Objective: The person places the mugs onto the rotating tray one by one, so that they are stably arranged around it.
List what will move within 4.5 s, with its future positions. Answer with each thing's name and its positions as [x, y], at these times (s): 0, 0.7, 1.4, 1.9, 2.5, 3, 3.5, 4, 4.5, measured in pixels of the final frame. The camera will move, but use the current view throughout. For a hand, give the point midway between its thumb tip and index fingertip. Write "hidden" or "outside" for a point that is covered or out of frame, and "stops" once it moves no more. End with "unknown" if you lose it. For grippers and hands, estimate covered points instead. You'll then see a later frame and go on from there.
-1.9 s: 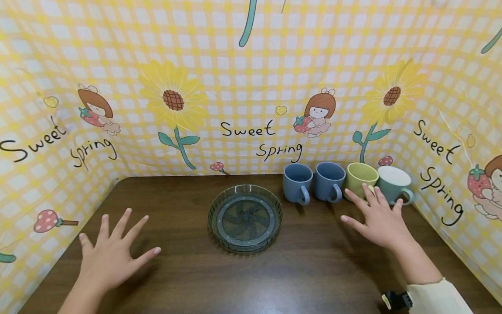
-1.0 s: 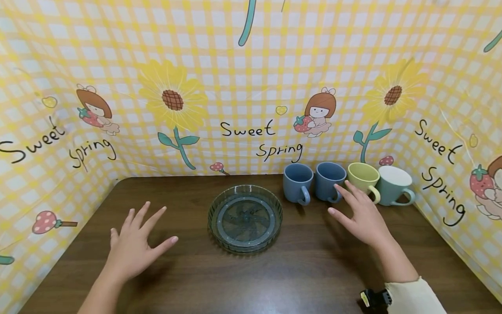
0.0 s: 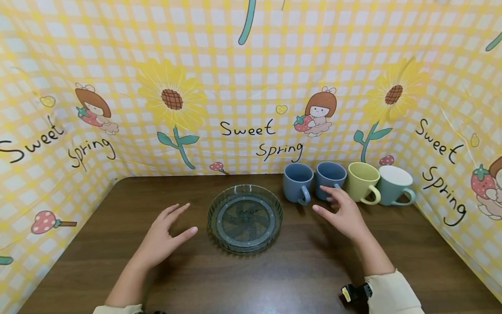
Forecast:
blue mug: [298, 181] [298, 181] [298, 181] [298, 182] [300, 182] [300, 182] [298, 178] [296, 173] [290, 170]
left hand: [186, 215] [191, 209] [199, 211] [201, 213] [205, 217] stops
right hand: [308, 196] [302, 195] [297, 196] [294, 201] [303, 197] [304, 196] [303, 193] [300, 188] [296, 185]

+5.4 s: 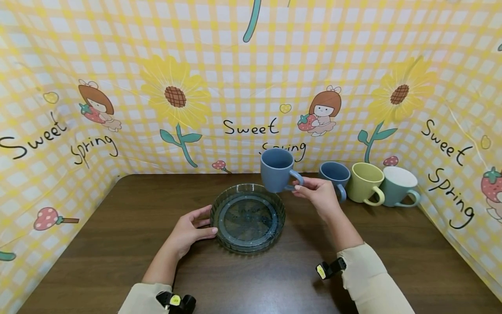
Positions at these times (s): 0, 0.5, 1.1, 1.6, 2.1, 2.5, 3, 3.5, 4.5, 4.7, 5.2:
blue mug: [277, 170] [268, 171] [259, 170] [255, 179] [254, 182] [256, 182] [256, 183] [258, 184] [249, 183] stops
left hand: [207, 217] [207, 216] [207, 216] [207, 216] [208, 216] [207, 215] [207, 204] [208, 202] [206, 207] [206, 209] [206, 211]
right hand: [287, 183] [279, 183] [271, 186] [267, 190] [267, 193] [269, 194] [270, 194] [272, 193] [280, 192] [280, 193] [288, 194]

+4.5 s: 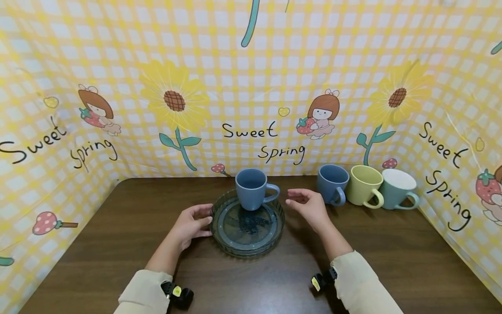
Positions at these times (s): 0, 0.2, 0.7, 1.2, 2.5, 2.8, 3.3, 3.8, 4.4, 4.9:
right hand: [279, 195] [279, 196] [287, 197] [297, 199] [321, 198] [327, 197] [335, 199] [332, 201] [328, 202] [326, 202]

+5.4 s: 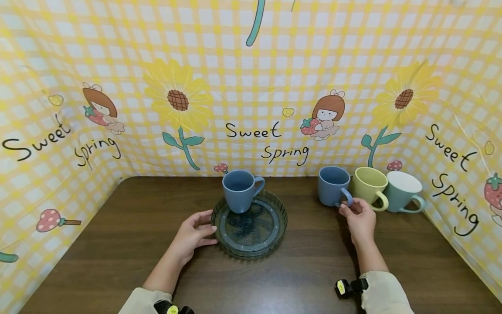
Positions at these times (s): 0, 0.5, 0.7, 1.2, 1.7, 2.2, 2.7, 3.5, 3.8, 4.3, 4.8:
blue mug: [333, 186] [319, 188] [316, 188] [314, 186] [308, 185] [303, 184] [295, 185] [277, 185] [272, 186] [264, 189] [264, 192]
right hand: [334, 203] [329, 200] [326, 201] [324, 199] [318, 199] [313, 199] [305, 198] [289, 197] [284, 198] [276, 200] [271, 205]

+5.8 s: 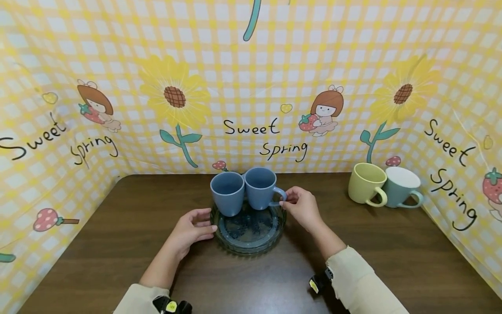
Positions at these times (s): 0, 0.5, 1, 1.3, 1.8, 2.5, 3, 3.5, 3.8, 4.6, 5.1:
left hand: [206, 217] [205, 209] [206, 203] [205, 203] [206, 207] [205, 211] [205, 213] [205, 215] stops
right hand: [273, 200] [274, 197] [277, 196] [278, 197] [283, 198] [290, 200] [298, 201] [307, 201] [313, 202] [329, 201] [338, 201]

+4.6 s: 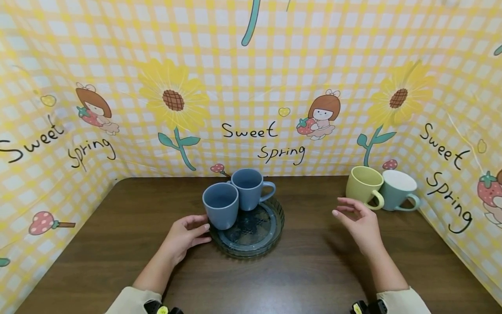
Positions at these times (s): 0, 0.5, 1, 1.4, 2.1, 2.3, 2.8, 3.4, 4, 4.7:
right hand: [326, 204] [336, 204] [350, 205] [358, 205] [369, 204] stops

